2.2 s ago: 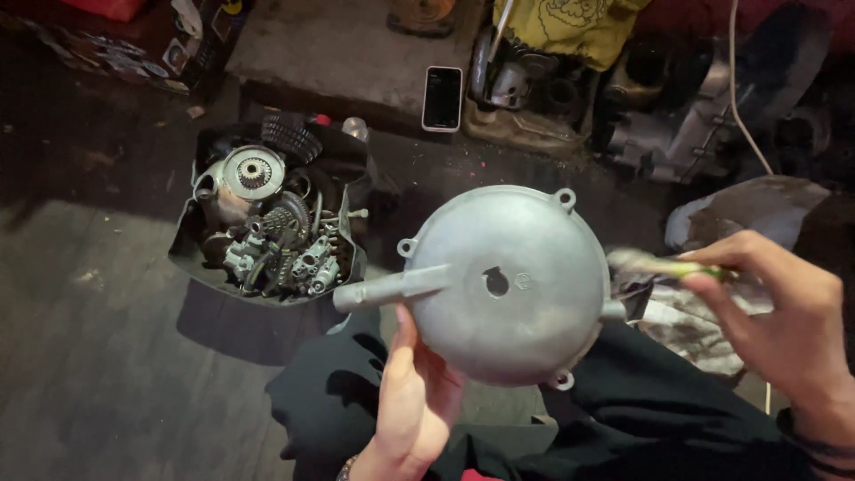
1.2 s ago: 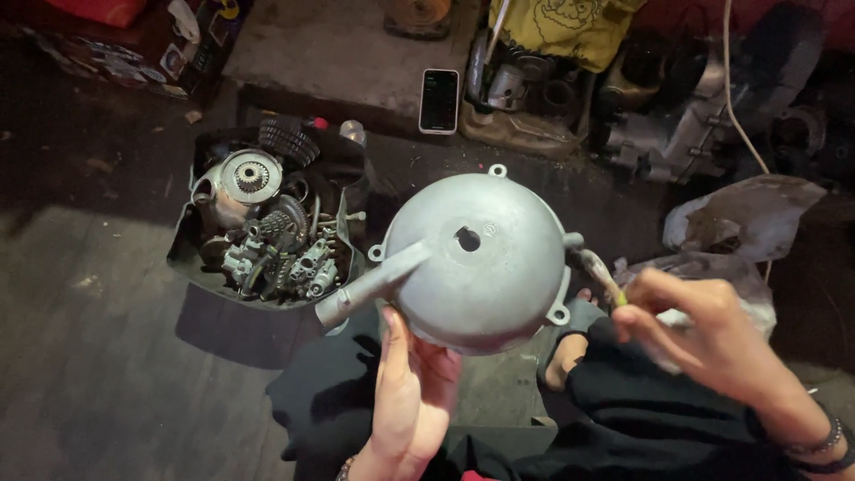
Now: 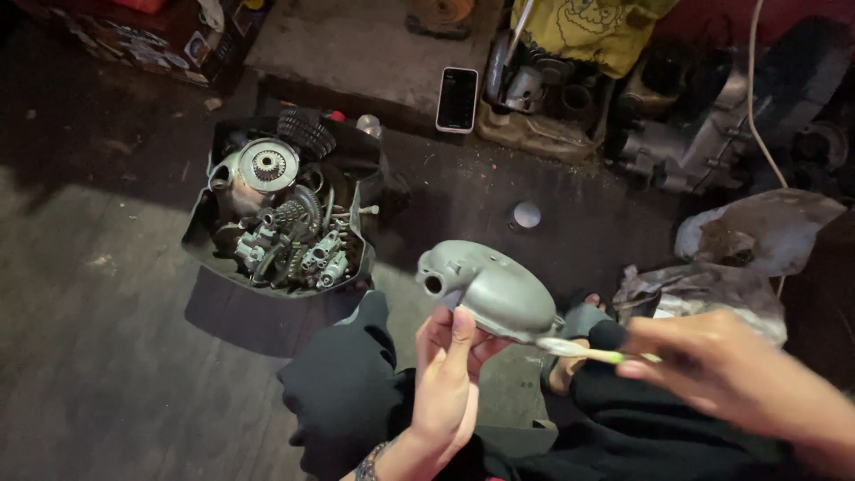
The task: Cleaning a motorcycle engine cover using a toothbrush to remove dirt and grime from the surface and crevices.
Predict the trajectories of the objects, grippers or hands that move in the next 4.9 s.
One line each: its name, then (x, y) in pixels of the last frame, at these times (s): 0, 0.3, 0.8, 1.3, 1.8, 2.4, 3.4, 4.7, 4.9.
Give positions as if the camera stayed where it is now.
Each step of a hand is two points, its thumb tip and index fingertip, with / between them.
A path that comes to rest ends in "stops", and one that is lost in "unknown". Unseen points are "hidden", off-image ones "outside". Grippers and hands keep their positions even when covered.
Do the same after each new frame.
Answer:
round silver engine cover: (492, 290) (507, 303) (555, 337) (591, 378) (560, 355) (544, 347) (529, 346) (554, 329) (537, 352)
green and white toothbrush: (617, 357) (715, 303) (664, 314) (714, 314) (683, 294) (693, 314) (606, 290) (650, 188) (572, 220)
left hand: (458, 319)/(472, 301) (513, 349)/(525, 326) (558, 375)/(580, 372) (574, 381)/(537, 286) (532, 353)/(532, 309) (531, 368)/(522, 305) (491, 326)/(500, 312) (514, 391)/(551, 282) (465, 303)/(543, 283)
right hand: (628, 370)/(648, 366) (638, 358)/(640, 287) (590, 328)/(591, 295) (644, 355)/(616, 331) (687, 309)/(678, 302) (683, 327)/(674, 307) (595, 292)/(617, 303) (581, 239)/(602, 241) (521, 294)/(527, 232)

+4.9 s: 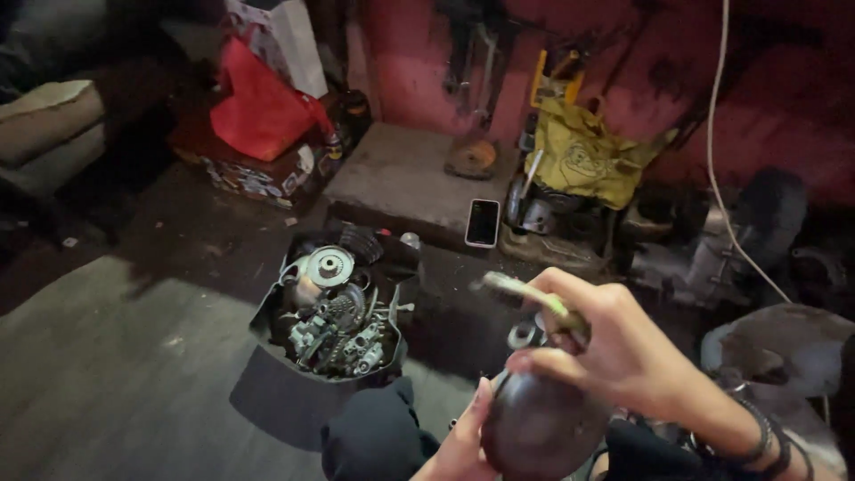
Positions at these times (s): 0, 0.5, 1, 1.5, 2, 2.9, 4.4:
round silver engine cover: (544, 422) (520, 395) (518, 397) (537, 369) (532, 401) (556, 439) (521, 442)
green and white toothbrush: (558, 307) (618, 371) (626, 327) (571, 442) (623, 375) (640, 414) (645, 470)
left hand: (485, 379)/(553, 371) (448, 388)/(489, 346) (438, 375)/(474, 337) (476, 395)/(510, 358) (445, 389)/(501, 366) (467, 390)/(535, 391) (472, 419)/(522, 419)
right hand: (525, 364)/(527, 316) (592, 378)/(593, 370) (611, 376)/(580, 338) (548, 451)/(536, 416) (603, 384)/(595, 358) (605, 421)/(585, 392) outside/(646, 454)

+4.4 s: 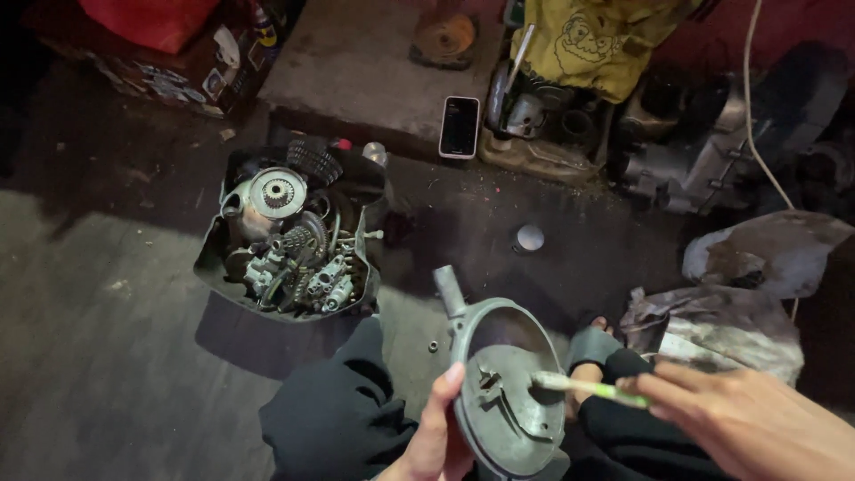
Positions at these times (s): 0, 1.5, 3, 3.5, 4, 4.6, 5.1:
round silver engine cover: (510, 387) (511, 381) hidden hidden (593, 439) (572, 438) (585, 437)
green and white toothbrush: (639, 401) (659, 425) (688, 350) (693, 340) (679, 326) (646, 361) (659, 337)
right hand: (668, 414)/(640, 385) (686, 429)/(651, 404) (687, 376)/(663, 346) (693, 366)/(663, 329) (665, 332)/(668, 319) (632, 374)/(648, 355) (641, 358)/(665, 328)

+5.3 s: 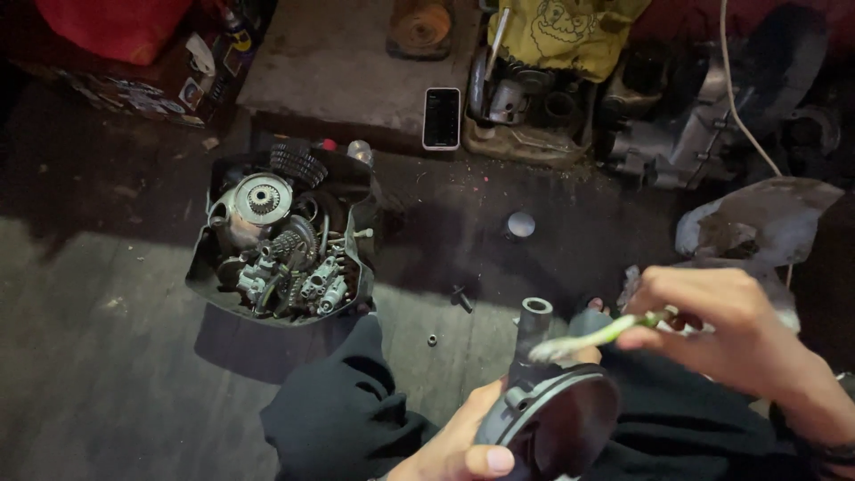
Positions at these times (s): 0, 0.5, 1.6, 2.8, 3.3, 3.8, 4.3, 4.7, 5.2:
round silver engine cover: (550, 425) (538, 412) (562, 427) (589, 280) (545, 350) (478, 337) (480, 338) (479, 341) (474, 345)
green and white toothbrush: (631, 323) (636, 314) (619, 326) (677, 282) (665, 380) (615, 326) (623, 342) (626, 310) (600, 408)
left hand: (498, 454)/(569, 375) (510, 443)/(552, 362) (458, 383)/(496, 380) (461, 346)/(454, 292) (444, 342)/(498, 329) (420, 364)/(450, 340) (421, 371)/(461, 343) (417, 371)/(454, 344) (396, 369)/(438, 345)
right hand: (621, 341)/(643, 317) (626, 333)/(656, 323) (617, 337)/(613, 323) (654, 289)/(631, 247) (582, 389)/(567, 385) (618, 353)/(621, 294) (617, 356)/(603, 343) (623, 345)/(618, 335) (619, 413)/(610, 393)

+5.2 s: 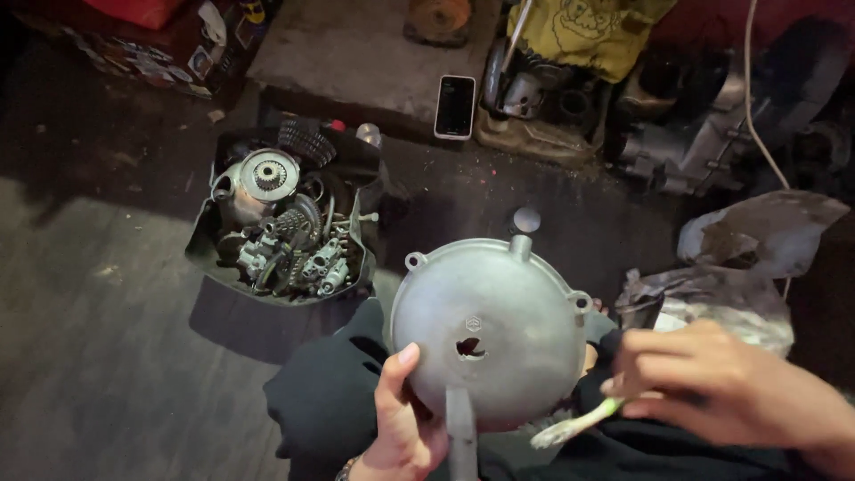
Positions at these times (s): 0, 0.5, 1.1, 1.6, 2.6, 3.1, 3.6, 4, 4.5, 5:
round silver engine cover: (488, 334) (484, 338) (486, 334) (494, 340) (529, 359) (519, 354) (493, 336) (487, 334) stops
green and white toothbrush: (617, 402) (673, 283) (599, 385) (626, 301) (580, 320) (637, 263) (609, 300) (613, 290) (605, 381) (614, 351)
left hand: (410, 352)/(450, 332) (425, 373)/(450, 337) (383, 337)/(453, 318) (418, 347)/(451, 340) (487, 357)/(492, 398) (432, 350)/(462, 358) (386, 332)/(454, 311) (380, 332)/(450, 310) (380, 332)/(451, 311) (377, 326)/(441, 312)
right hand: (636, 408)/(629, 388) (669, 314)/(668, 290) (591, 400)/(602, 388) (601, 323)/(607, 314) (538, 365)/(562, 326) (589, 306)/(604, 276) (624, 332)/(618, 278) (642, 314)/(612, 285) (626, 373)/(635, 366) (632, 365)/(652, 364)

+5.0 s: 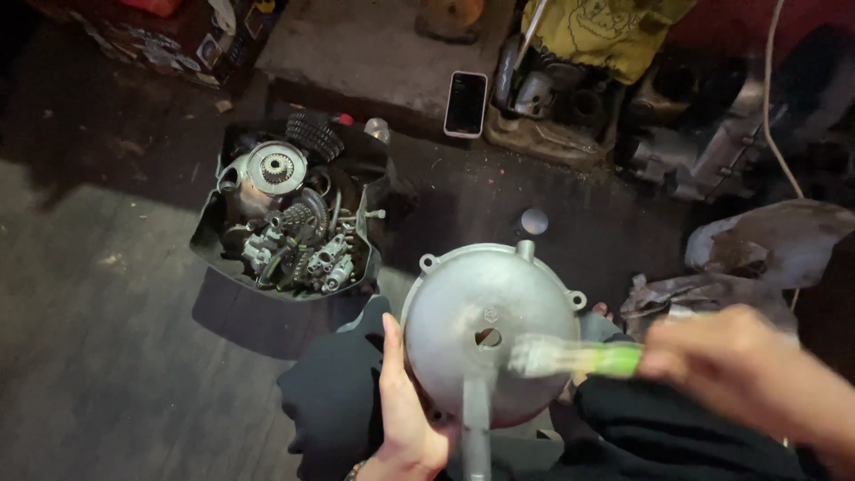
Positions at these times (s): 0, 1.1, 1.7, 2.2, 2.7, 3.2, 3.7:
round silver engine cover: (490, 335) (482, 329) (494, 341) (511, 368) (486, 349) stops
green and white toothbrush: (625, 359) (669, 317) (710, 298) (662, 317) (617, 405) (636, 351) (642, 320)
left hand: (383, 326)/(448, 312) (412, 351)/(444, 327) (432, 362)/(463, 339) (462, 419)/(455, 334) (445, 400)/(432, 323) (444, 396)/(433, 318) (440, 396)/(431, 318)
right hand: (643, 375)/(664, 374) (685, 306)/(698, 306) (726, 241)/(718, 274) (678, 351)/(661, 300) (646, 404)/(642, 391) (655, 378)/(632, 347) (660, 355)/(627, 287)

